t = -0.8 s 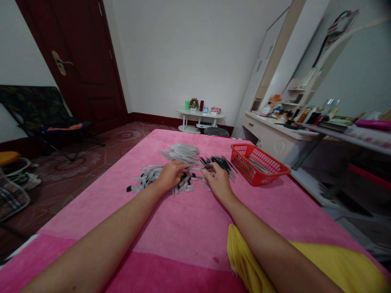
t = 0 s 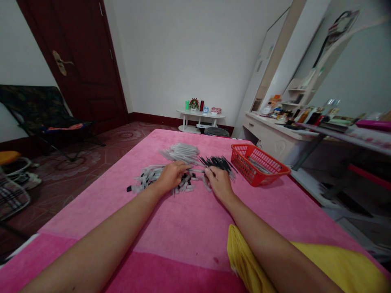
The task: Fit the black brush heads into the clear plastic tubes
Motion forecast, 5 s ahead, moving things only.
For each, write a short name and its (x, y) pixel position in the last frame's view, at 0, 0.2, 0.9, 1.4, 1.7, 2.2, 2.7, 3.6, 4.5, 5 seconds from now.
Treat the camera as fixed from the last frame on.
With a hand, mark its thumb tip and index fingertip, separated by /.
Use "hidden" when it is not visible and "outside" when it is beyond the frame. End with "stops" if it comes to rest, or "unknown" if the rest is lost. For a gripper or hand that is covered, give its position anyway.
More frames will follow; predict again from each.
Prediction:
clear plastic pen tube: (192, 169) (192, 169) (192, 169) (180, 161) (189, 166) (190, 167) (183, 163) (186, 166) (193, 169) (231, 144)
small clear pen cap: (208, 188) (208, 188) (208, 188) (208, 188) (208, 188) (208, 188) (208, 188) (201, 178) (202, 175) hidden
left hand: (184, 172)/(192, 170) (185, 171)/(192, 169) (183, 172)/(191, 168) (183, 163)/(185, 160) (185, 171)/(191, 168) (186, 173)/(192, 170) (183, 165)/(188, 162) (190, 161)/(187, 161) (196, 168)/(192, 167) (182, 158)/(182, 157)
right hand: (205, 170)/(205, 176) (204, 171)/(204, 176) (205, 169)/(205, 180) (203, 184)/(210, 181) (206, 168)/(204, 160) (205, 170)/(205, 170) (205, 180)/(211, 178) (201, 176)/(200, 174) (203, 177)/(203, 178) (237, 152)/(239, 153)

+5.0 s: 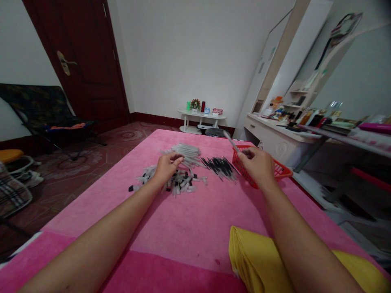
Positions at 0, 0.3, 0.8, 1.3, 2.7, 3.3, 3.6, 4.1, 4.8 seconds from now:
clear plastic pen tube: (233, 145) (256, 154) hidden hidden hidden hidden hidden hidden hidden
clear plastic pen tube: hidden (172, 162) (177, 166) (183, 167) (186, 166) (187, 168) (188, 170) (166, 153) (180, 164)
thin black brush insert: hidden hidden hidden hidden (217, 171) (208, 171) (204, 171) hidden hidden
left hand: (184, 159)/(184, 157) (174, 165)/(175, 163) (178, 167)/(182, 163) (183, 168)/(189, 166) (186, 169)/(192, 166) (186, 170)/(192, 168) (189, 172)/(195, 170) (173, 153)/(173, 148) (184, 164)/(189, 161)
right hand: (239, 153)/(241, 154) (258, 160)/(264, 161) (226, 171)/(227, 170) (235, 178)/(234, 176) (230, 171)/(225, 170) (226, 172)/(219, 170) (220, 172)/(215, 171) (197, 182)/(190, 181) (195, 183)/(192, 183)

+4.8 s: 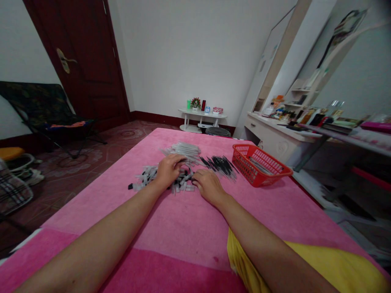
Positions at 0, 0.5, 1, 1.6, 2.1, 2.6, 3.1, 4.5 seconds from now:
clear plastic pen tube: (180, 162) (188, 166) (191, 171) stops
left hand: (183, 162)/(188, 159) (187, 169)/(194, 167) (191, 173)/(196, 171) stops
right hand: (194, 182)/(191, 182) (202, 173)/(199, 172) (200, 175)/(201, 174) (201, 175)/(200, 173) (205, 169)/(204, 178) (203, 171)/(202, 179) (204, 168)/(204, 181) (203, 170)/(203, 176)

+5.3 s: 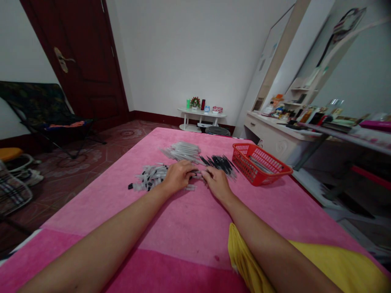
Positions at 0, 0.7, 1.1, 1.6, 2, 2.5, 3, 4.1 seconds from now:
clear plastic pen tube: (194, 170) (195, 170) (190, 166) (174, 153) (174, 155) (178, 157) (183, 160) (258, 149)
small clear pen cap: (191, 188) (191, 188) (191, 188) (190, 188) (206, 170) (206, 168) (205, 169) hidden
left hand: (194, 173)/(198, 171) (194, 174)/(199, 172) (190, 169)/(196, 166) (182, 154)/(176, 151) (180, 153)/(176, 152) (183, 154)/(180, 155) (186, 156)/(182, 156) (172, 158)/(175, 156)
right hand: (202, 172)/(203, 178) (202, 171)/(202, 177) (197, 176)/(197, 181) (191, 191)/(186, 185) (206, 167)/(208, 167) (207, 167)/(211, 166) (206, 168)/(207, 167) (260, 152)/(263, 151)

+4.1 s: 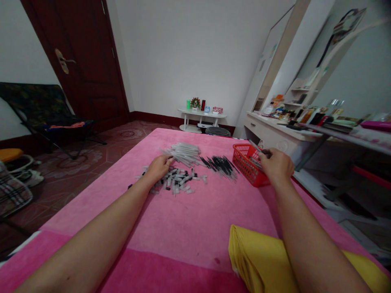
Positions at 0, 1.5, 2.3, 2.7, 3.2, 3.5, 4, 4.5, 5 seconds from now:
clear plastic pen tube: hidden hidden (179, 162) (186, 161) (189, 163) (187, 163) (188, 165) (182, 160) (181, 160)
thin black brush insert: hidden hidden hidden hidden (222, 167) (217, 166) (210, 168) hidden hidden
left hand: (172, 159)/(175, 157) (172, 160)/(171, 157) (176, 166)/(178, 165) (182, 161)/(184, 159) (185, 166)/(191, 163) (182, 164)/(188, 161) (184, 168)/(191, 165) (183, 161)/(187, 157) (181, 161)/(185, 156)
right hand: (260, 153)/(264, 152) (222, 168)/(218, 167) (215, 175)/(212, 174) (223, 174)/(223, 172) (230, 169)/(230, 169) (230, 167)/(227, 167) (229, 169)/(227, 168) (207, 171)/(205, 167) (196, 174)/(196, 172)

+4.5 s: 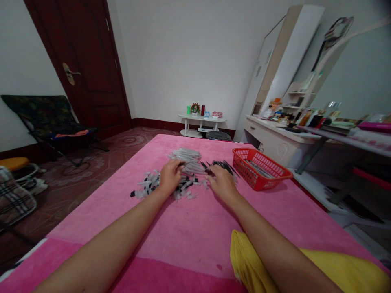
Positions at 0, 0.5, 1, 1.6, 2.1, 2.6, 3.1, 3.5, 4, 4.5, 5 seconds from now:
clear plastic pen tube: (183, 166) (181, 166) (184, 167) (189, 169) (190, 171) (191, 172) (191, 172) (191, 172) (191, 172) (191, 172) (189, 168)
left hand: (183, 167)/(187, 163) (182, 167)/(185, 163) (184, 169)/(188, 166) (186, 173)/(191, 169) (187, 174)/(193, 171) (189, 175)/(193, 173) (188, 175)/(193, 173) (188, 175)/(193, 172) (188, 175)/(193, 173) (188, 175)/(193, 173) (185, 172)/(190, 168)
right hand: (206, 176)/(205, 173) (196, 179)/(196, 177) (205, 169)/(201, 166) (201, 171)/(199, 168) (202, 172)/(199, 169) (201, 172)/(199, 172) (200, 170)/(201, 178) (198, 171)/(200, 176) (200, 170)/(201, 177) (198, 172)/(199, 174) (201, 171)/(203, 176)

